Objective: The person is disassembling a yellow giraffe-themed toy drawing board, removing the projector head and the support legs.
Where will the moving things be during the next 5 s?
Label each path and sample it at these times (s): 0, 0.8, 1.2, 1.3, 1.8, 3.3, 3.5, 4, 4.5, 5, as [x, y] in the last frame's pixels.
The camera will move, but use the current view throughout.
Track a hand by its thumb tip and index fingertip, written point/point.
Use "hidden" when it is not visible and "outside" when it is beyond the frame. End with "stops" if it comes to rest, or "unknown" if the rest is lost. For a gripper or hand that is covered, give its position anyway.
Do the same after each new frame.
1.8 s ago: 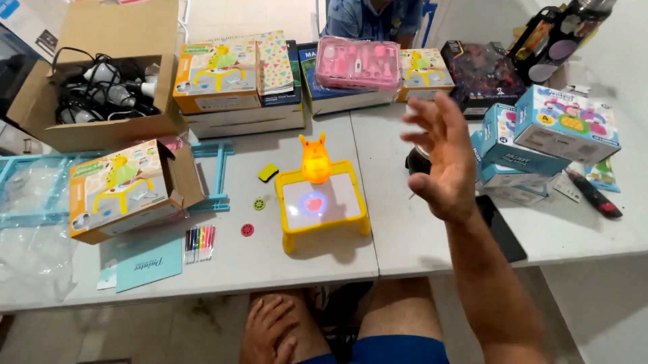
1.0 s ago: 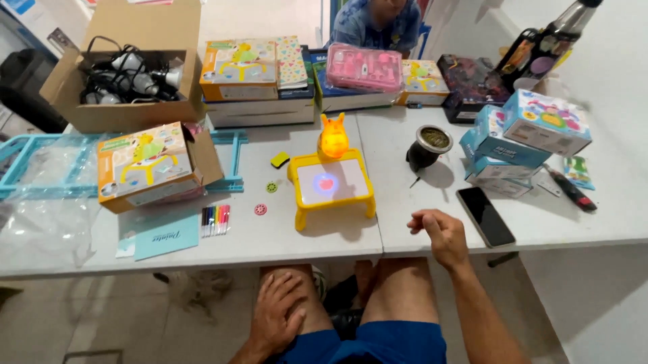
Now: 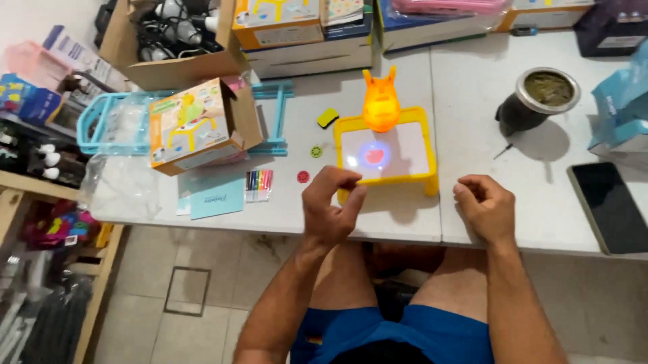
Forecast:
yellow giraffe projector head: [381, 105] [385, 104] [386, 105] [385, 103] [385, 97] [385, 97] [385, 97] [385, 97] [385, 97] [380, 88]
left hand: [363, 187]/[358, 179] [382, 113]/[377, 78] [387, 117]/[379, 81] [386, 116]/[379, 81] [382, 137]/[382, 138] [393, 124]/[394, 131] [387, 121]/[390, 132] [374, 120]/[374, 126] [375, 123]/[360, 119] [382, 123]/[349, 112]
right hand: [457, 186]/[460, 182] [455, 187]/[456, 184] [455, 189]/[456, 186] [455, 189]/[456, 187] [454, 185]/[457, 183] [456, 189]/[459, 184] [454, 189]/[457, 184] [457, 188]/[458, 184] [392, 86]/[413, 32] [362, 85]/[377, 58]

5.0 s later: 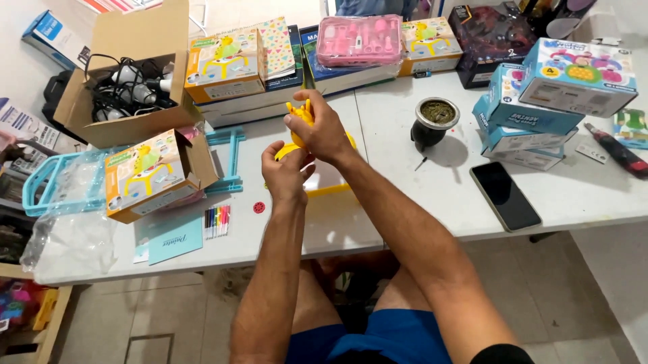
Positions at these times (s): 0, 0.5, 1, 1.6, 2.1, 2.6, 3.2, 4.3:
yellow giraffe projector head: [301, 119] [300, 121] [300, 122] [302, 130] [302, 130] [302, 130] [304, 131] [307, 134]
orange slide disc: hidden hidden hidden [214, 216] [257, 213] [263, 191] stops
red slide disc: [259, 207] [259, 207] [259, 207] [259, 207] [259, 207] [260, 187] stops
left hand: [309, 146]/[284, 142] [308, 150]/[285, 142] [305, 154]/[287, 142] [216, 219]/[213, 206] [252, 220]/[249, 206] [257, 194]/[255, 183] [310, 153]/[293, 123] [317, 136]/[308, 134]
right hand: [285, 118]/[296, 98] [286, 120]/[296, 101] [288, 120]/[297, 101] [357, 123]/[374, 94] [376, 199]/[386, 173] [373, 200]/[382, 175] [359, 208]/[369, 179] [366, 204]/[366, 189]

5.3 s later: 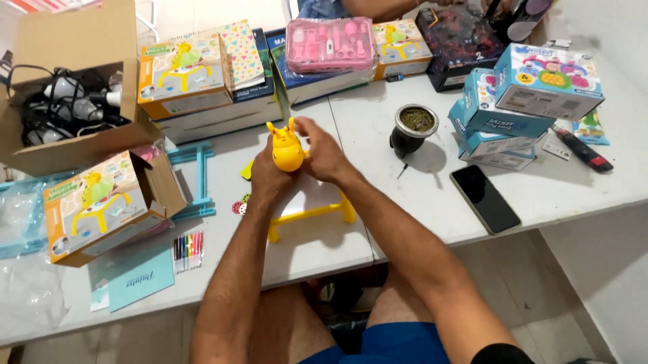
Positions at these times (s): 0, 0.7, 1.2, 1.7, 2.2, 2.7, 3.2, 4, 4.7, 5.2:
yellow giraffe projector head: [287, 151] [281, 151] [280, 156] [283, 151] [287, 107] [292, 161] [290, 203] [253, 249] [293, 261] [242, 274]
yellow drawing board: [306, 192] [299, 196] [299, 197] [299, 197] [302, 191] [290, 190] stops
yellow battery cover: hidden hidden hidden hidden hidden hidden hidden [288, 268] [360, 231] [395, 213]
left hand: [304, 160]/[288, 142] [296, 166]/[278, 138] [298, 163]/[278, 139] [297, 163]/[279, 139] [299, 158]/[287, 142] [290, 162]/[299, 145] [289, 205]/[312, 190] [248, 245]/[281, 225] [299, 268]/[312, 252] [250, 278]/[268, 258]
right hand: [286, 163]/[292, 130] [273, 152]/[280, 143] [270, 155]/[278, 146] [272, 152]/[278, 146] [265, 137]/[279, 125] [301, 171]/[295, 168] [296, 214]/[293, 210] [301, 310]/[307, 257] [319, 296]/[326, 271] [396, 222]/[405, 218]

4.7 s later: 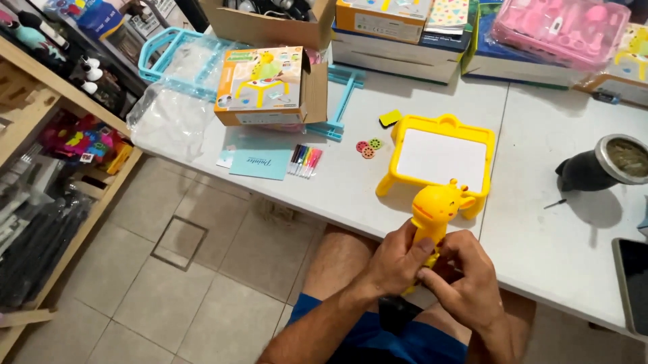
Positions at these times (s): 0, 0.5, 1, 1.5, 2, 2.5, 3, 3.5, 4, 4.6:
yellow giraffe projector head: [429, 227] [372, 211] [370, 212] [450, 291] [436, 299] [418, 280] [404, 267] [430, 269] [469, 273] [416, 270]
yellow battery cover: [494, 239] [536, 245] stops
black and blue batteries: hidden [385, 244] [384, 245] [496, 282] [444, 268] [421, 245] [402, 246] [387, 247] stops
left hand: [434, 237]/[437, 229] [368, 217]/[386, 209] [362, 217]/[383, 207] [425, 312]/[436, 273] [443, 302]/[447, 266] [416, 267]/[418, 241] [371, 219]/[404, 218] [388, 224]/[390, 231] [383, 215]/[392, 223] [379, 218]/[394, 223]
right hand: [417, 271]/[437, 254] [529, 253]/[545, 255] [463, 284]/[486, 260] [502, 300]/[518, 270] [455, 287]/[462, 259] [415, 293]/[406, 257] [415, 284]/[434, 247] [442, 281]/[422, 258] [469, 295]/[470, 260] [425, 277]/[405, 248]

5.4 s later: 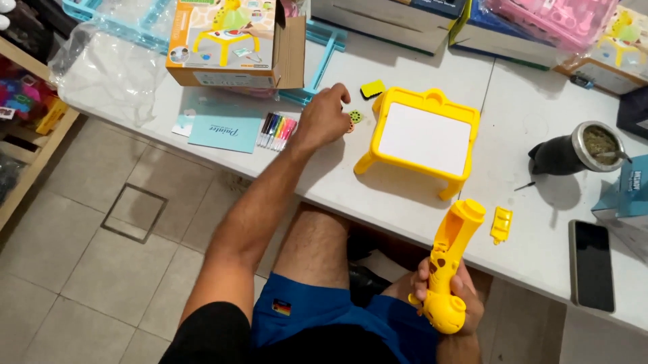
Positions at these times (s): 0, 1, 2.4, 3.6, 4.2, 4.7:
yellow giraffe projector head: [448, 263] [510, 215] [624, 279] stops
yellow drawing board: [425, 136] [425, 136] [434, 186] [409, 213] [378, 187] [407, 268]
black and blue batteries: hidden [353, 98] [338, 86] stops
yellow support leg: [450, 190] [450, 190] [468, 258] [443, 295] [528, 292] [492, 249]
yellow support leg: hidden hidden [555, 169] [504, 194] [467, 136] [477, 246]
left hand: [347, 123]/[351, 108] [355, 109]/[357, 86] [410, 228]/[394, 134] [467, 306]/[478, 291] [413, 256]/[457, 253] outside
right hand: [456, 278]/[438, 256] [489, 224]/[510, 205] [449, 259]/[453, 242] [436, 301]/[454, 303] [509, 295]/[527, 286] [475, 255]/[465, 227]

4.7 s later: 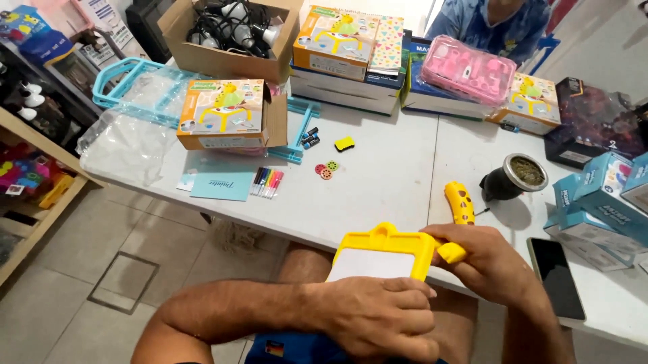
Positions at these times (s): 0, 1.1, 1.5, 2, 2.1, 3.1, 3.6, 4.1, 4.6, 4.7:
yellow drawing board: [377, 265] [360, 229] [360, 225] [357, 224] [355, 225] [360, 220] [358, 259] [371, 259] [350, 235] [349, 233]
yellow support leg: [452, 253] [431, 324] [429, 331] [435, 338] [437, 337] [503, 230] [437, 225] [440, 336] [422, 356] [420, 354]
yellow support leg: [435, 248] [419, 297] [420, 303] [421, 306] [422, 306] [479, 223] [417, 227] [422, 309] [408, 329] [407, 327]
left hand: [411, 349]/[432, 350] [420, 311]/[408, 280] [420, 319]/[409, 284] [405, 309]/[407, 282] [407, 311]/[407, 283] [386, 289]/[384, 281] [386, 357]/[406, 314] [409, 303]/[398, 269] [408, 329]/[403, 294] [411, 329]/[403, 294]
right hand: [434, 255]/[424, 234] [415, 313]/[423, 293] [416, 317]/[428, 298] [412, 321]/[423, 296] [411, 320]/[425, 295] [456, 235]/[481, 220] [411, 244]/[417, 224] [416, 328]/[430, 297] [429, 327]/[415, 312] [436, 335]/[417, 312]

